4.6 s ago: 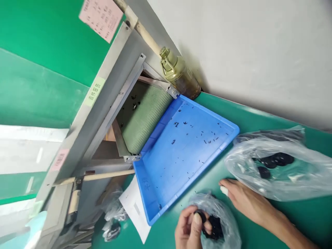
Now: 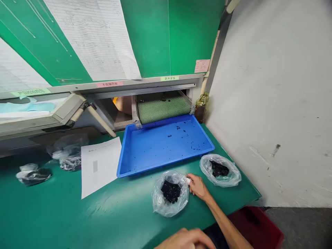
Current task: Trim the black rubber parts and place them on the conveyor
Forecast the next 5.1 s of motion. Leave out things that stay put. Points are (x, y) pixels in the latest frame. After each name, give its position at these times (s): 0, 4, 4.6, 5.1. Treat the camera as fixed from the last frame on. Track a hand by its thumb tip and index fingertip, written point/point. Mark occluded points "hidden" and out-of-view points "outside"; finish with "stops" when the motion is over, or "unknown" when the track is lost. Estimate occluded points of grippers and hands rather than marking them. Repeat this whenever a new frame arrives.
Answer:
small trimming knife: (187, 179) (181, 172) (169, 176) (161, 193)
round black rubber cap: hidden (164, 140) (164, 174) (158, 189)
left hand: (197, 237)/(204, 235) (163, 142)/(163, 144) (161, 172)/(161, 168) (155, 188)/(158, 184)
right hand: (190, 182)/(184, 178) (178, 174)/(174, 174) (168, 176)/(165, 175) (167, 194)/(157, 190)

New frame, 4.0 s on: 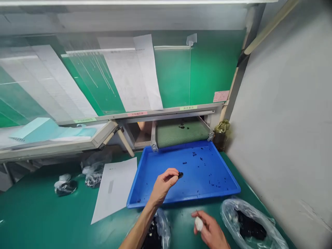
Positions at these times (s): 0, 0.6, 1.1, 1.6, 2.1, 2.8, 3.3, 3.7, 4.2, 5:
small trimming knife: (198, 220) (183, 226) outside (168, 247) (179, 234) (187, 235) (185, 235) (194, 248) (262, 236) (207, 224)
round black rubber cap: (180, 175) (177, 222) (169, 242) (164, 247) (149, 243) (145, 244) (167, 243) (189, 247) (253, 229) hidden
left hand: (178, 177)/(179, 179) (174, 219)/(174, 212) (165, 241)/(169, 234) (161, 240)/(166, 241) (146, 239)/(150, 239) (147, 240)/(149, 235) (165, 241)/(164, 237) (186, 248)/(187, 246) outside (179, 145)/(181, 144)
right hand: (194, 223)/(189, 219) (182, 226)/(178, 223) outside/(167, 243) (167, 245)/outside (180, 232)/(180, 238) (190, 240)/(182, 239) (189, 238)/(180, 231) outside/(190, 246) (264, 240)/(254, 223) (204, 223)/(201, 221)

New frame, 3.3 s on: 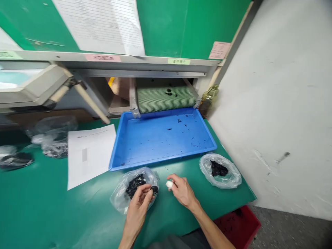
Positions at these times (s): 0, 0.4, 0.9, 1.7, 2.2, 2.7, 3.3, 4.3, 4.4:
small trimming knife: (170, 183) (178, 189) (227, 174) (187, 173) (187, 170) (188, 167) (180, 172) (181, 176) (183, 173)
round black rubber cap: (154, 190) (173, 189) (222, 171) hidden hidden hidden hidden hidden hidden
round black rubber cap: (169, 91) (169, 91) (169, 91) (169, 91) (169, 90) (171, 123) (175, 165) (169, 175) (169, 175)
left hand: (153, 189)/(152, 187) (172, 191)/(172, 189) (174, 193)/(175, 192) (165, 109)/(166, 108) (171, 87)/(170, 86) (175, 120)/(173, 119) (177, 167)/(178, 166) (168, 173)/(169, 175) (169, 173)/(169, 176)
right hand: (173, 184)/(165, 180) (182, 189)/(174, 189) (228, 176)/(223, 167) (185, 172)/(182, 172) (178, 150)/(175, 154) (187, 166)/(181, 164) (183, 173)/(176, 166) (184, 177)/(178, 173) (183, 175)/(178, 172)

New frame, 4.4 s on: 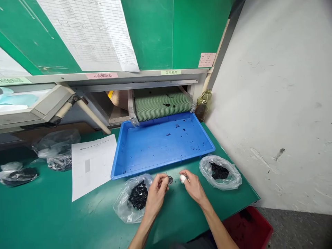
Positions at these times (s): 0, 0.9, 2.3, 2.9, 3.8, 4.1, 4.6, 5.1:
small trimming knife: (183, 177) (225, 176) (185, 174) (181, 175) (175, 193) (173, 191) (185, 180) (197, 182)
round black rubber cap: (170, 180) (223, 171) hidden hidden hidden hidden hidden hidden
round black rubber cap: (168, 104) (168, 104) (171, 129) (176, 171) (173, 188) (171, 186) (173, 182) (194, 182)
left hand: (168, 178)/(169, 180) (185, 188)/(186, 189) (172, 121)/(171, 123) (176, 174)/(175, 169) (172, 186)/(173, 187) (170, 184)/(172, 184) (173, 178)/(173, 181) (180, 181)/(181, 182)
right hand: (183, 179)/(178, 176) (228, 182)/(220, 168) (185, 172)/(181, 171) (182, 176)/(178, 174) (180, 194)/(172, 191) (178, 191)/(169, 189) (189, 184)/(180, 176) (200, 182)/(193, 177)

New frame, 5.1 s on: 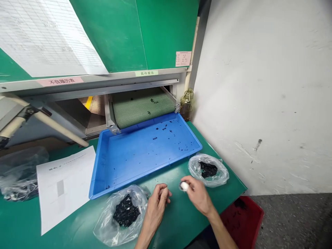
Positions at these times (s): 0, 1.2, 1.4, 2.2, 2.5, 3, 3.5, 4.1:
small trimming knife: (185, 185) (179, 177) (178, 176) (161, 184) (157, 187) (158, 178) (163, 173) (174, 179)
small black rubber part: hidden (157, 128) (160, 133) (156, 183) (153, 185) (152, 177) (150, 170) (156, 167)
left hand: (167, 188)/(168, 189) (160, 126)/(160, 125) (162, 131)/(162, 133) (154, 184)/(155, 180) (152, 187)/(151, 183) (150, 178)/(149, 176) (149, 170)/(149, 169) (155, 168)/(153, 167)

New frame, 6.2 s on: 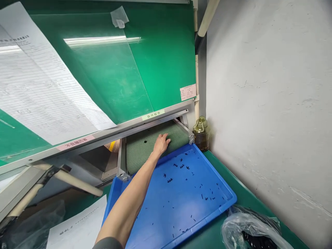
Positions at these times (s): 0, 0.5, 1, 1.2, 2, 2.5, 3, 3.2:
small black rubber part: (167, 138) (166, 141) (168, 198) (169, 237) outside outside outside outside
left hand: (169, 140)/(169, 137) (168, 136)/(167, 135) (168, 199)/(166, 199) (166, 237)/(164, 238) outside outside outside outside

